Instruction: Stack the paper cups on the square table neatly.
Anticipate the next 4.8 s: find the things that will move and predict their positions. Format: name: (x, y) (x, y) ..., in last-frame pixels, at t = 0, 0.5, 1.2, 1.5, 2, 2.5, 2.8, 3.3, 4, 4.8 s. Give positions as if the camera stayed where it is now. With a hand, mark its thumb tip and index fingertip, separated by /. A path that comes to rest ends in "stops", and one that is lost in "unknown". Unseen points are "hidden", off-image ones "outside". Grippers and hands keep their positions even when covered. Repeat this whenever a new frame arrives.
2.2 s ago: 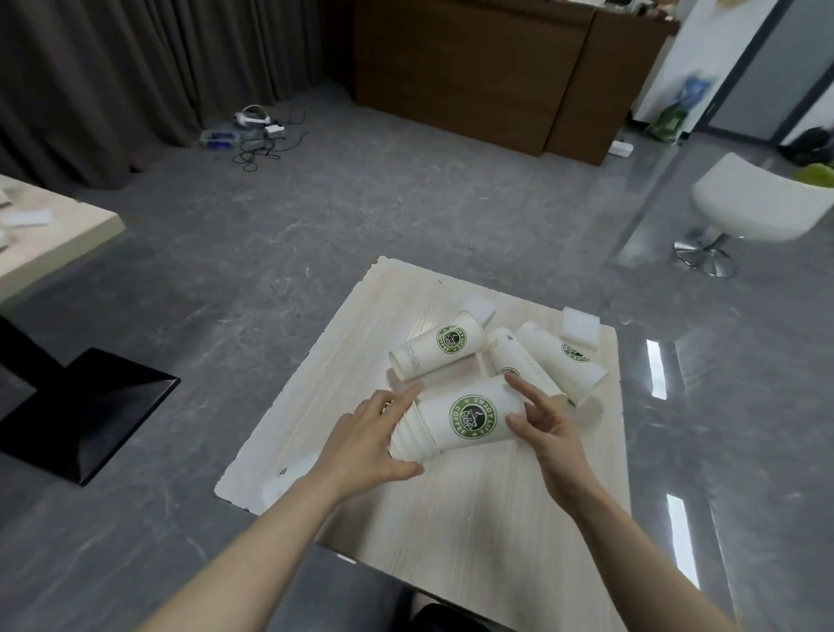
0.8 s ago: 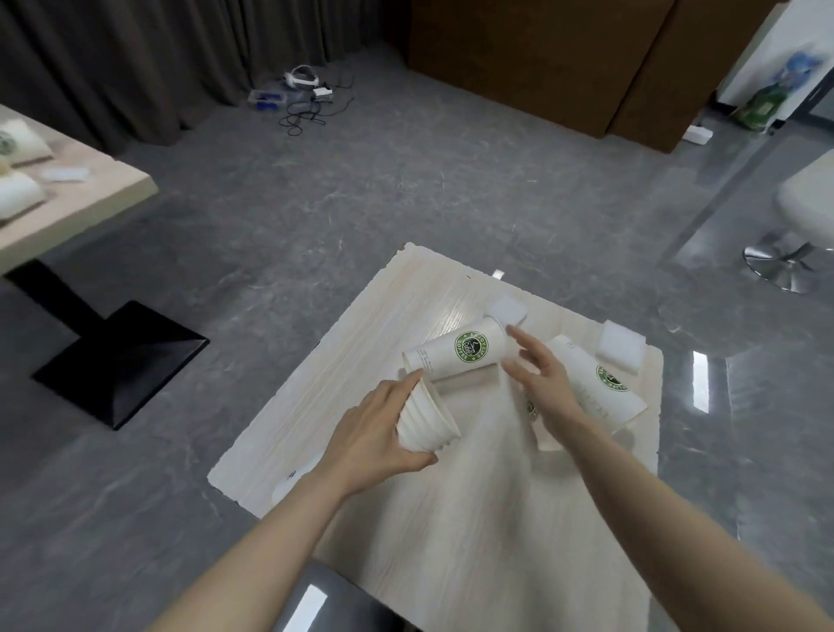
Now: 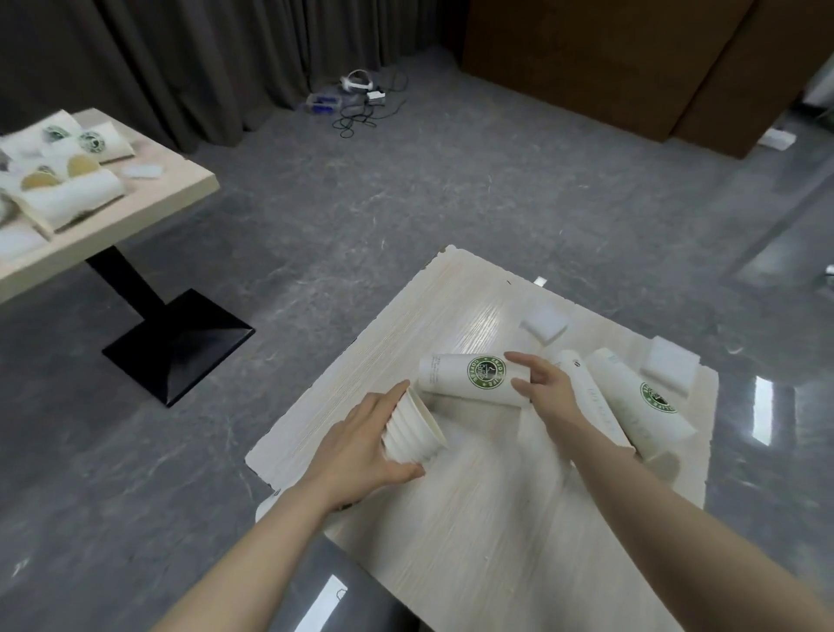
stack of white paper cups: (371, 448) (368, 450) (389, 455) (408, 461) (437, 468) (441, 467) (434, 463) (434, 462) (427, 467) (438, 480)
white paper cup with green logo: (474, 377) (513, 389) (485, 431) (480, 440) (504, 451) hidden hidden hidden hidden hidden
white paper cup with green logo: (589, 401) (589, 401) (589, 401) (589, 401) (589, 401) (589, 401) (604, 423) (587, 445) (589, 498) (520, 514)
left hand: (424, 469)/(407, 376) (421, 466)/(410, 375) (453, 487)/(455, 386) (467, 492)/(468, 387) (500, 499)/(509, 398) (496, 498)/(496, 395) (489, 491)/(486, 389) (487, 493)/(488, 392) (483, 503)/(489, 398) (502, 519)/(511, 413)
right hand: (517, 388)/(507, 360) (569, 397)/(572, 356) (520, 441)/(525, 390) (500, 449)/(508, 402) (505, 463)/(514, 418) (596, 452)/(596, 424) (591, 445)/(593, 420) (604, 463)/(634, 423) (651, 474)/(670, 435) (511, 487)/(521, 439)

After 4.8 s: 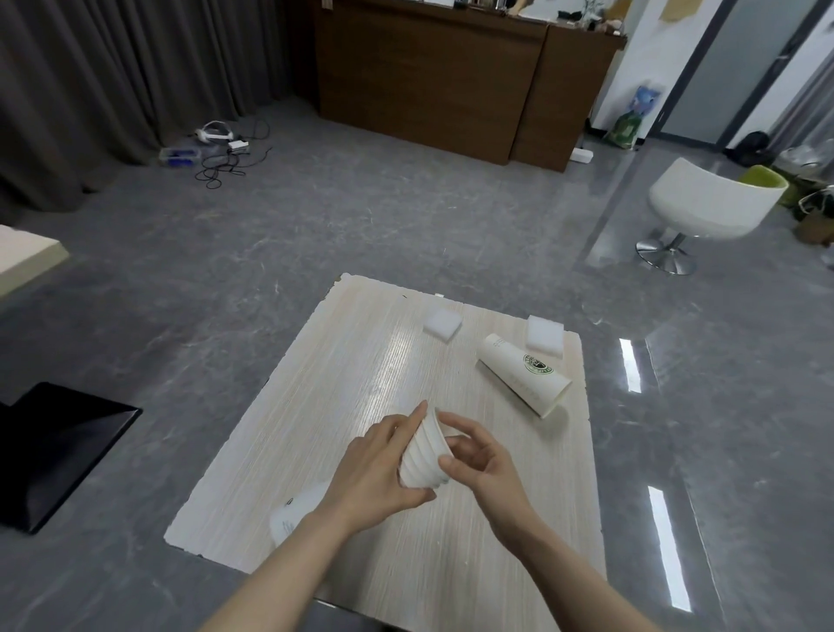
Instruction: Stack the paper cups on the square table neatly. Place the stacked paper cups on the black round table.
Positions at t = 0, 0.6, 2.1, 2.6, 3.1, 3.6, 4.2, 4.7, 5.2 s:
stack of white paper cups: (375, 477) (395, 464) (398, 457) (399, 436) (325, 429) outside hidden hidden hidden
white paper cup with green logo: (525, 374) (525, 374) (496, 391) (439, 389) hidden hidden hidden hidden hidden
left hand: (438, 492)/(425, 397) (454, 473)/(441, 382) (458, 468)/(445, 374) (441, 450)/(408, 354) (320, 400)/(280, 336) outside unknown
right hand: (438, 460)/(438, 417) (516, 412)/(529, 382) (539, 384)/(531, 353) (452, 417)/(475, 365) (333, 406)/(363, 335) outside unknown

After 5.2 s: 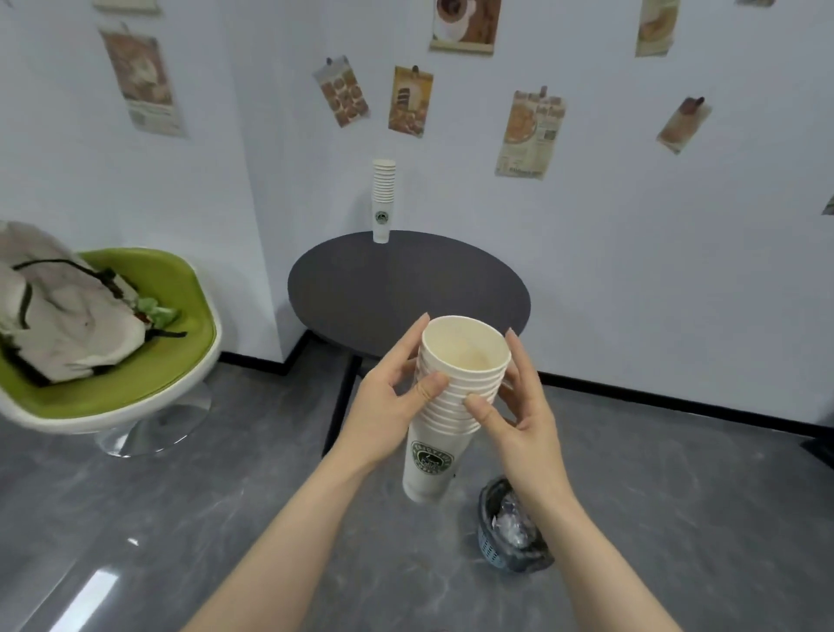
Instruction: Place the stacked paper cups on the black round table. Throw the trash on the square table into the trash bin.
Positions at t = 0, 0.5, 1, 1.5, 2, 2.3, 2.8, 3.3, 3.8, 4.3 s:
stack of white paper cups: (448, 407) (429, 242) (384, 123) (375, 98) (379, 138) (381, 149) (376, 141) hidden hidden hidden
left hand: (447, 376)/(429, 316) (425, 218)/(408, 192) (381, 97)/(371, 81) (374, 78)/(366, 62) (378, 127)/(371, 115) (378, 138)/(374, 126) (394, 138)/(394, 123) (507, 218)/(525, 215) (658, 441)/(721, 458) unknown
right hand: (464, 399)/(503, 332) (434, 231)/(452, 197) (389, 106)/(402, 83) (381, 89)/(393, 69) (382, 134)/(395, 118) (386, 147)/(399, 131) (418, 141)/(425, 130) (512, 227)/(533, 224) (651, 491)/(732, 536) unknown

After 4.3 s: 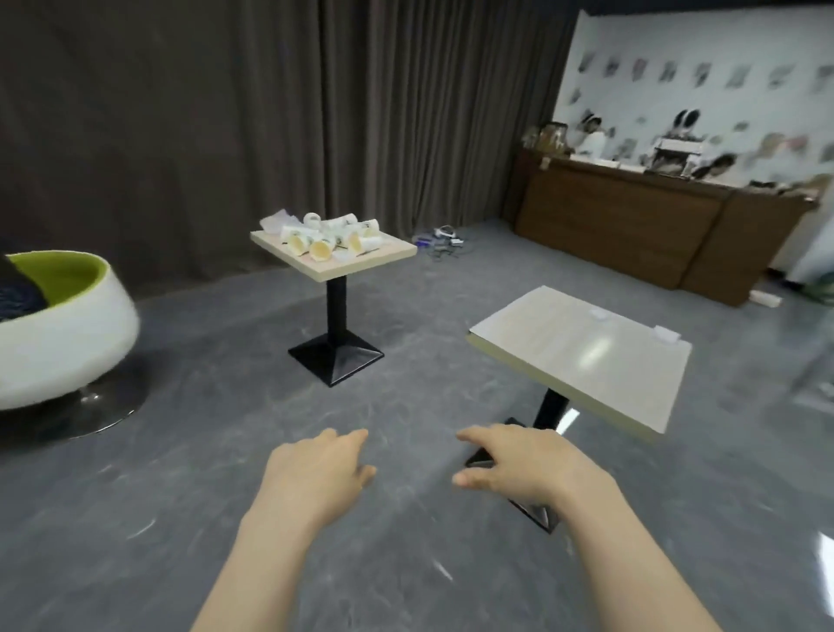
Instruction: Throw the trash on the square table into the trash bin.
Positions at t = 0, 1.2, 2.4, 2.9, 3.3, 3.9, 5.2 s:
small white foam block: (599, 313) (599, 313) (599, 313) (601, 316) (606, 307) (675, 301) hidden
square white foam block: (666, 334) (666, 334) (666, 334) (664, 340) (663, 333) (709, 352) outside
left hand: (380, 451)/(373, 414) (571, 324)/(564, 322) (605, 320)/(612, 312) (608, 323)/(612, 318) (615, 314)/(623, 311) (677, 315)/(696, 311) unknown
right hand: (452, 471)/(452, 425) (617, 345)/(621, 340) (649, 329)/(662, 323) (649, 337)/(657, 329) (648, 328)/(653, 320) (691, 343)/(714, 339) outside

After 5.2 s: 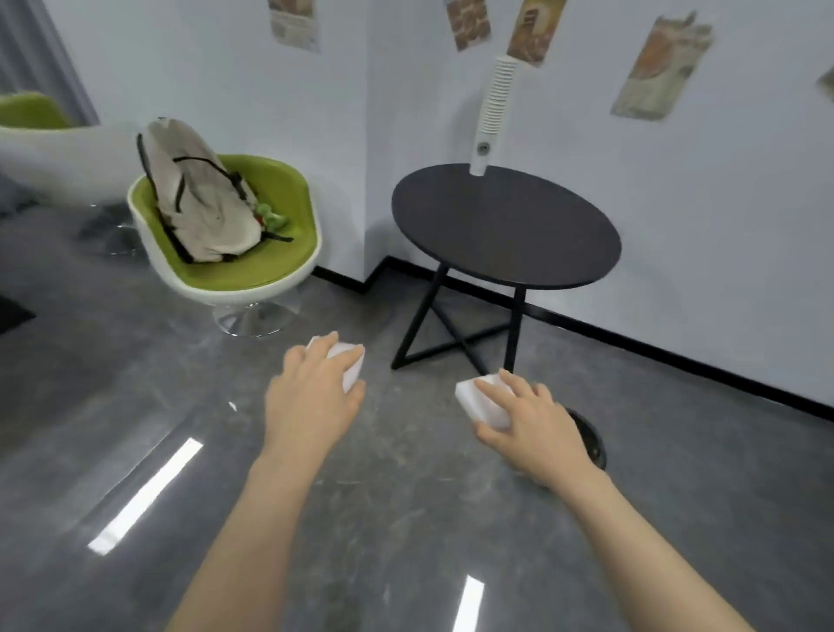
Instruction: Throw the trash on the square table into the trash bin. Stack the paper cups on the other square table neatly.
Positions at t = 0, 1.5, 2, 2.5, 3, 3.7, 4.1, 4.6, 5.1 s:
small white foam block: (336, 364) (568, 404) (576, 435) hidden hidden hidden hidden hidden hidden
square white foam block: (485, 401) (580, 422) hidden hidden hidden hidden hidden hidden hidden
left hand: (359, 376)/(361, 339) (571, 411)/(577, 399) (573, 438)/(581, 425) (660, 393)/(657, 391) outside unknown
right hand: (477, 418)/(476, 373) (572, 427)/(588, 413) (588, 446)/(599, 433) (671, 407)/(672, 403) outside unknown

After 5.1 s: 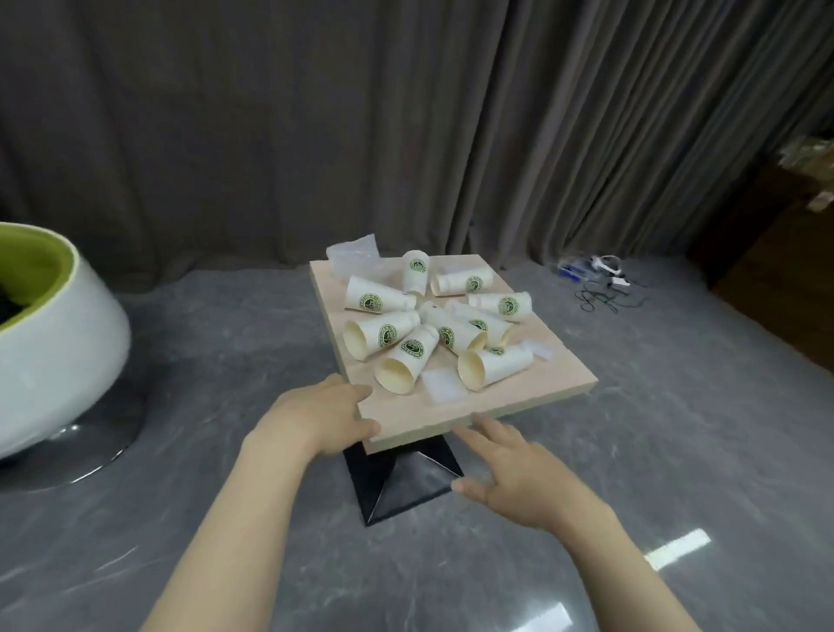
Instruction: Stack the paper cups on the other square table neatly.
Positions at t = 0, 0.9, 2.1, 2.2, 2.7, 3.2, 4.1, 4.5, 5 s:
white paper cup with green logo: (408, 358) (408, 358) (401, 395) (402, 396) (405, 397) (410, 394) (376, 385) (390, 381) (360, 383)
white paper cup with green logo: (495, 365) (495, 365) (495, 365) (495, 359) (501, 361) (515, 342) (453, 323) (423, 332) (376, 334)
left hand: (381, 419)/(373, 385) (370, 389)/(367, 352) (437, 365)/(415, 318) (439, 368)/(416, 322) (443, 369)/(423, 322) (450, 370)/(433, 320) (425, 362)/(411, 307) (430, 355)/(412, 298) (400, 344)/(360, 298)
right hand: (450, 473)/(447, 412) (397, 378)/(403, 343) (490, 379)/(469, 367) (489, 379)/(476, 374) (521, 402)/(508, 388) (522, 346)/(528, 340) (491, 314)/(494, 314) (450, 325)/(453, 332) (404, 341)/(394, 331)

